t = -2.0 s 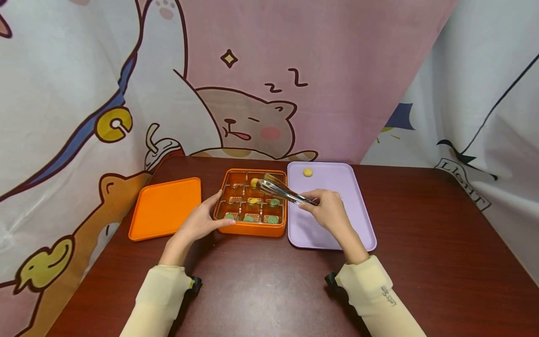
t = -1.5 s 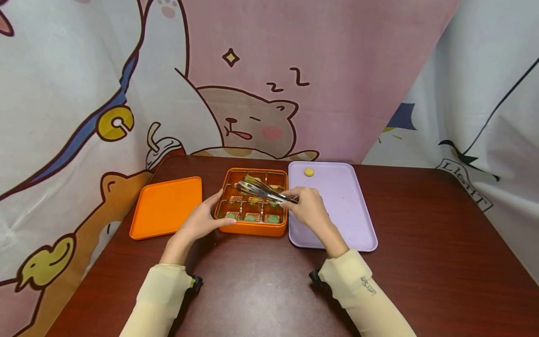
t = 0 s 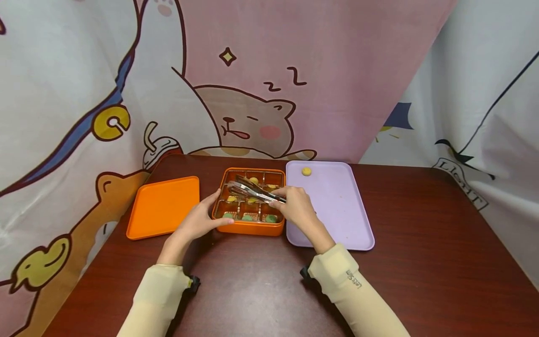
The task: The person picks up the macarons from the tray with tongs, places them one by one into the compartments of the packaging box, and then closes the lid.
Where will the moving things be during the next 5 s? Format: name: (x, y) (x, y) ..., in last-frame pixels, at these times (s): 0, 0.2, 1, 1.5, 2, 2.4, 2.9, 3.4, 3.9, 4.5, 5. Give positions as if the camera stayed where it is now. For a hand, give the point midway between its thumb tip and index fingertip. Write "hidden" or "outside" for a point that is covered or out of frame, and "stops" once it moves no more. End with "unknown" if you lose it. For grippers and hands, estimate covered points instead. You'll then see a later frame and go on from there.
metal tongs: (259, 193) (259, 193) (285, 184) (323, 171) (324, 176) (324, 180) (324, 179) (318, 178) (299, 173) (268, 174) (256, 179)
yellow macaron: (307, 171) (307, 171) (307, 171) (307, 171) (307, 171) (308, 170) (308, 170) (301, 167) (281, 163) (249, 165) (238, 172)
right hand: (275, 198) (275, 199) (302, 192) (339, 179) (340, 186) (339, 188) (339, 188) (333, 185) (316, 181) (286, 182) (274, 185)

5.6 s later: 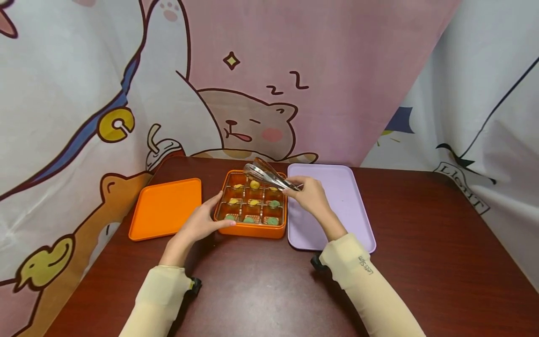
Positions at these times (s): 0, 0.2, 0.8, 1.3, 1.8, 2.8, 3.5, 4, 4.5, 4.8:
metal tongs: (273, 179) (287, 181) (353, 197) (377, 216) (382, 222) (389, 226) stops
orange box lid: (166, 208) (166, 208) (166, 208) (166, 208) (166, 208) (168, 209) (167, 207) (186, 191) (235, 171) (255, 155)
right hand: (290, 186) (305, 190) (372, 207) (398, 225) (391, 218) (209, 221) (196, 225) (230, 198) (276, 184) (297, 170)

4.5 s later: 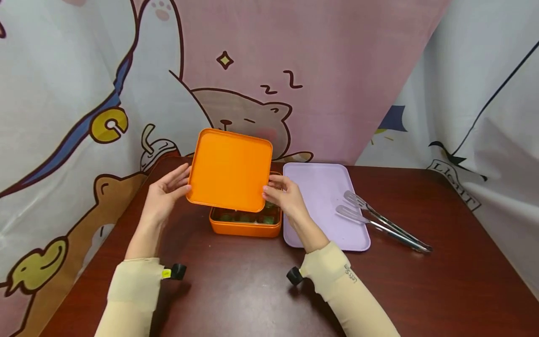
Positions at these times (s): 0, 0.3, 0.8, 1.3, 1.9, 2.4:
orange box lid: (230, 170) (249, 154) (249, 176) (246, 190) (248, 196) hidden
left hand: (194, 174) (211, 162) (216, 165) (218, 177) (223, 184) unknown
right hand: (271, 183) (292, 169) (296, 174) (286, 187) (287, 193) unknown

